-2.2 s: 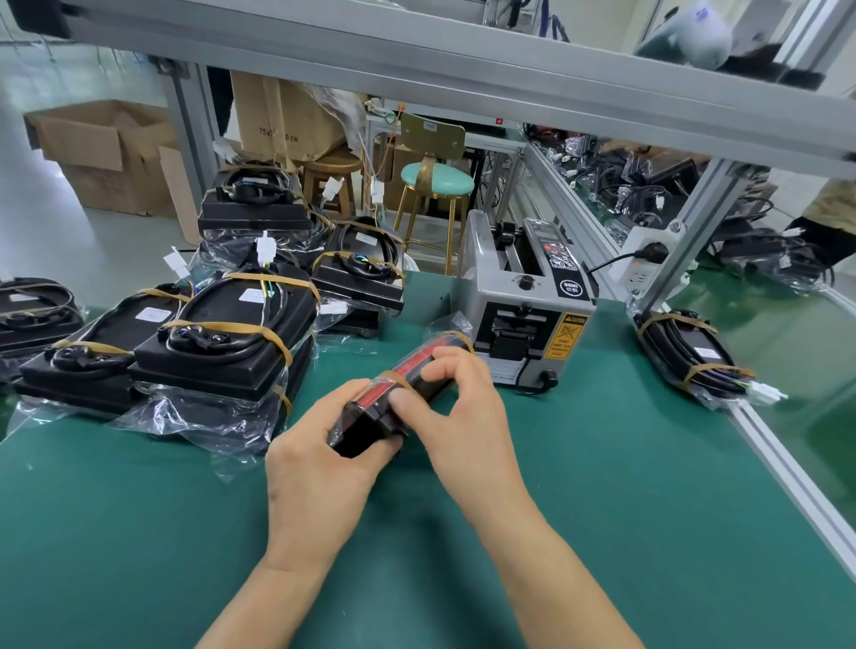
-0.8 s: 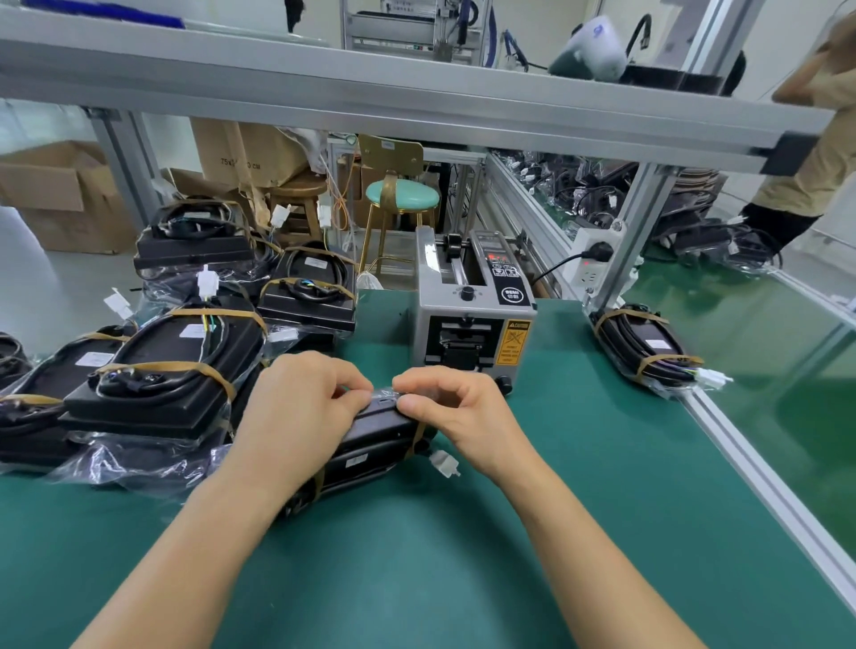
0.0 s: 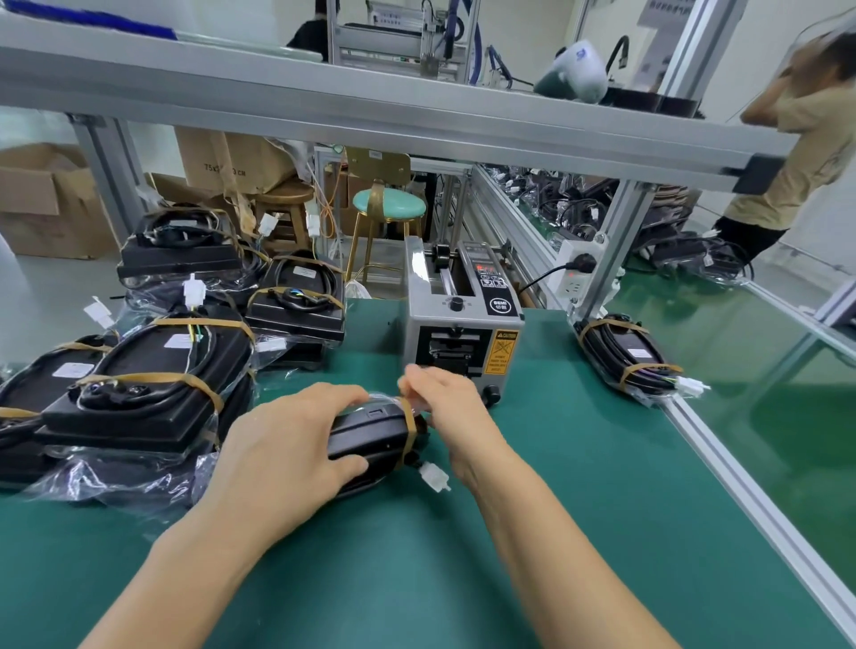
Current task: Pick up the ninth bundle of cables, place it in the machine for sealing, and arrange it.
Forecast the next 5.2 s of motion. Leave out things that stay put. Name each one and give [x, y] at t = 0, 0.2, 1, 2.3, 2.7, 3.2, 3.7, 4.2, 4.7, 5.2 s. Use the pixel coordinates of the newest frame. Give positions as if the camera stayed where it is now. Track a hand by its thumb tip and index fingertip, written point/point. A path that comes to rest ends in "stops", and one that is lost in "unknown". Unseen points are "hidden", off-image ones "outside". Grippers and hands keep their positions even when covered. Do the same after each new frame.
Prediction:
bagged black unit with coiled cable: [358, 442] [364, 426] [363, 426] [373, 435] [377, 436] [378, 432] [374, 416] [360, 428] [378, 429] [102, 289]
left hand: [371, 452]/[371, 387] [374, 441]/[364, 385] [374, 441]/[362, 395] [353, 396]/[364, 396] [378, 390]/[368, 396] [372, 391]/[364, 403] [379, 404]/[364, 395] [356, 453]/[334, 327] [327, 455]/[316, 349] [73, 283]/[93, 311]
right hand: [401, 376]/[399, 395] [472, 369]/[460, 370] [409, 362]/[400, 370] [381, 412]/[372, 426] [383, 414]/[375, 427] [382, 402]/[399, 393] [388, 407]/[394, 388] [414, 478]/[447, 383] [382, 504]/[419, 386] [154, 306]/[181, 274]

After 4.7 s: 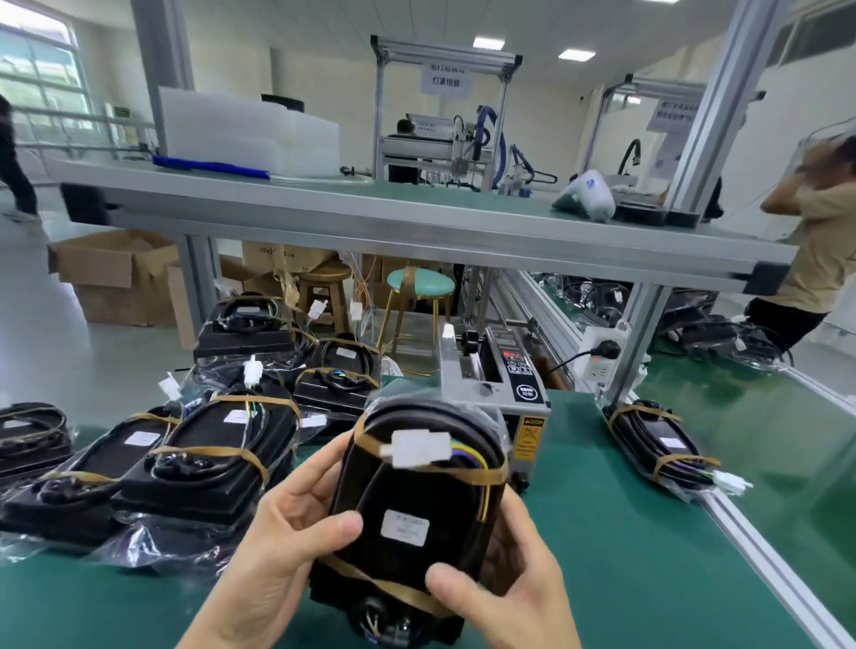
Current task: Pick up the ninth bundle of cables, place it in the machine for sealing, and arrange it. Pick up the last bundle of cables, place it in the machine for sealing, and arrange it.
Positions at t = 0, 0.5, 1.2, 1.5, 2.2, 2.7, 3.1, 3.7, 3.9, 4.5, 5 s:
bagged black unit with coiled cable: [415, 515] [202, 382] [91, 443] [97, 445] [102, 461] [108, 450] stops
bagged black unit with coiled cable: [659, 447] [659, 447] [659, 447] [659, 447] [659, 447] [659, 447] [659, 447] [674, 438] [747, 517] [446, 550] [419, 505]
left hand: [367, 537]/[360, 434] [174, 372]/[186, 396] [61, 433]/[51, 443] [68, 430]/[57, 445] [157, 396]/[146, 416] [253, 399]/[249, 375] [445, 525]/[448, 489] [452, 563]/[443, 554] [490, 557]/[481, 534] [448, 535]/[461, 479] [419, 535]/[401, 455]
right hand: [414, 591]/[450, 472] [233, 393]/[253, 363] [220, 504]/[213, 443] [225, 519]/[216, 451] [366, 545]/[361, 475] [648, 520]/[658, 491] [632, 464]/[658, 433] [674, 465]/[698, 454] [779, 532]/[820, 532] [535, 532]/[474, 461] [432, 495]/[434, 420]

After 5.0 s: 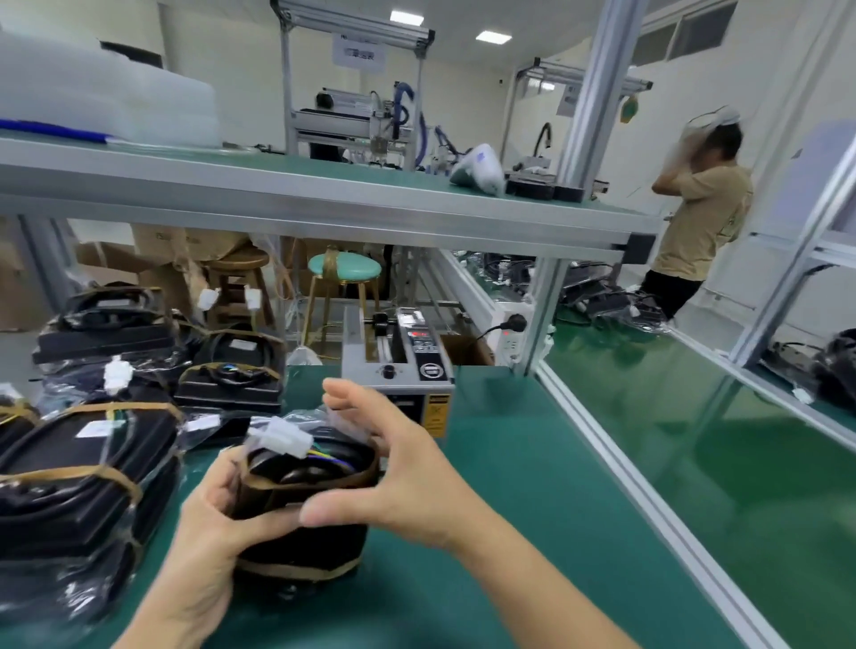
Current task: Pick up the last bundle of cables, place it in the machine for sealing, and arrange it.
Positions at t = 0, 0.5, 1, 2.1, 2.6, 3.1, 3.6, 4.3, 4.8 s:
bagged black unit with coiled cable: [305, 502] [284, 527] [289, 541] [273, 518] [261, 509] [264, 513] [270, 511] [270, 508] [251, 503]
left hand: [305, 534]/[288, 451] [292, 564]/[273, 472] [306, 580]/[285, 493] [286, 533]/[273, 466] [283, 520]/[258, 464] [284, 515]/[261, 464] [291, 518]/[267, 465] [285, 509]/[260, 461] [258, 532]/[209, 454]
right hand: [313, 490]/[317, 410] [313, 427]/[306, 434] [297, 464]/[303, 483] [391, 414]/[391, 418] [296, 487]/[290, 499] [289, 493]/[285, 509] [301, 495]/[293, 516] [294, 483]/[319, 441] [286, 569]/[321, 439]

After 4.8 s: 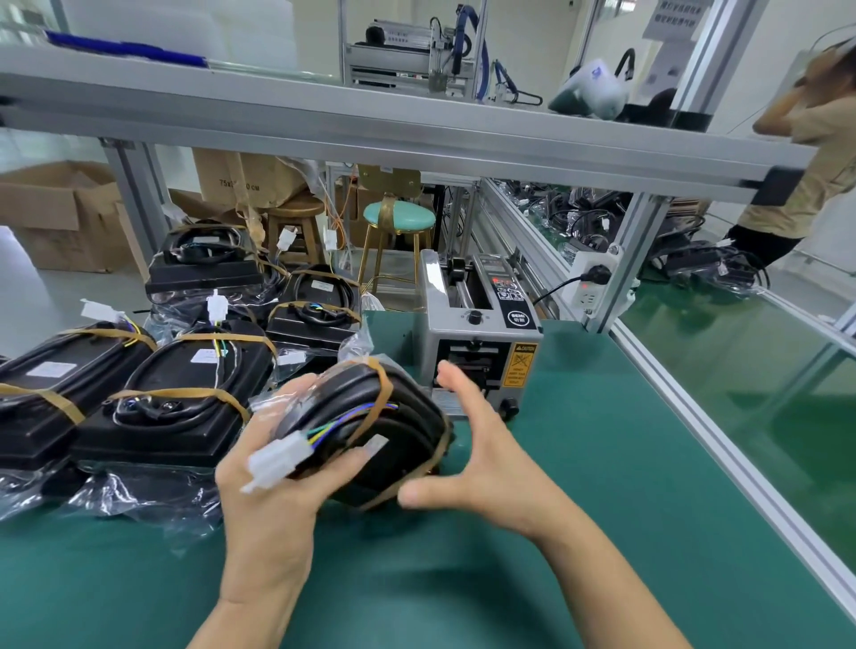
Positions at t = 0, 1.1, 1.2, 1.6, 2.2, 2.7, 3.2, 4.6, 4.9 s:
bagged black unit with coiled cable: [368, 431] [377, 481] [377, 482] [385, 483] [379, 466] [373, 458] [374, 455] [361, 459] [363, 459]
left hand: [376, 458]/[326, 381] [342, 477]/[339, 447] [338, 474]/[340, 445] [363, 527]/[374, 437] [348, 530]/[347, 446] [343, 541]/[349, 453] [346, 530]/[345, 447] stops
right hand: [397, 494]/[419, 377] [392, 435]/[391, 439] [388, 423]/[391, 432] [389, 406]/[392, 420] [489, 364]/[478, 374] [478, 358]/[480, 362] [483, 357]/[476, 376] [346, 465]/[353, 490] [352, 467]/[354, 489]

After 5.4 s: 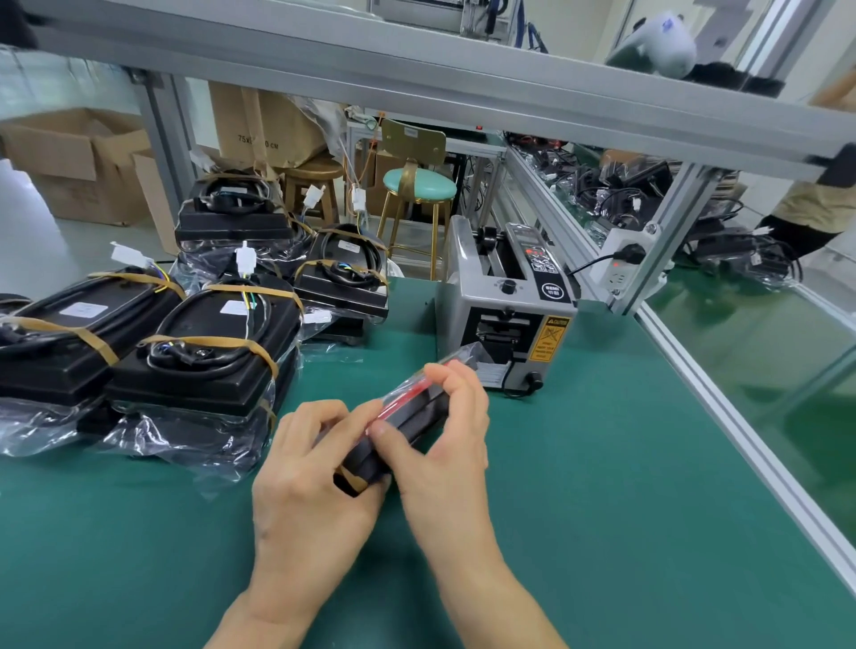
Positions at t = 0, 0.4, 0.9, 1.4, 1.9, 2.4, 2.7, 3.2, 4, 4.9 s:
bagged black unit with coiled cable: [397, 422] [378, 426] [418, 411] [418, 401] [421, 406] [417, 402] [419, 403] [419, 404] [414, 399] [420, 397]
left hand: [375, 481]/[385, 402] [347, 489]/[355, 407] [434, 435]/[449, 338] [435, 417]/[429, 370] [433, 421]/[428, 381] [431, 417]/[428, 369] [432, 417]/[426, 376] [431, 416]/[430, 371] [428, 412]/[425, 371] [431, 397]/[423, 370]
right hand: [365, 431]/[415, 371] [451, 377]/[452, 345] [447, 357]/[448, 364] [516, 350]/[514, 347] [503, 328]/[509, 331] [448, 381]/[443, 386] [441, 385]/[434, 387] [443, 386]/[438, 391] [451, 374]/[443, 378] [445, 382]/[440, 390]

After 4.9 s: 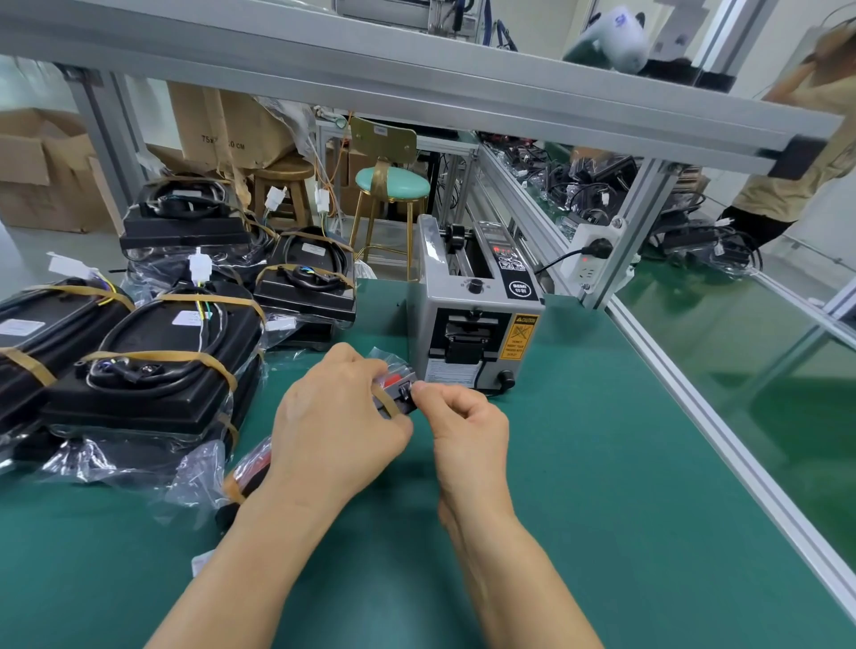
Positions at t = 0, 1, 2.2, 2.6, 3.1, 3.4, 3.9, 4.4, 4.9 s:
bagged black unit with coiled cable: [385, 404] [397, 423] [398, 424] [395, 417] [366, 423] [371, 433] [381, 408] stops
left hand: [397, 403]/[389, 376] [375, 363]/[383, 392] [381, 371]/[390, 369] [388, 376]/[400, 355] [391, 378]/[392, 379] [402, 391]/[402, 373] [394, 413]/[394, 355] [392, 414]/[388, 372] [390, 417]/[393, 351]
right hand: [411, 387]/[405, 396] [412, 391]/[403, 399] [414, 396]/[408, 408] [418, 381]/[408, 392] [401, 376]/[407, 362] [399, 375]/[396, 387] [404, 372]/[406, 391] [399, 375]/[403, 405] [415, 365]/[439, 348]

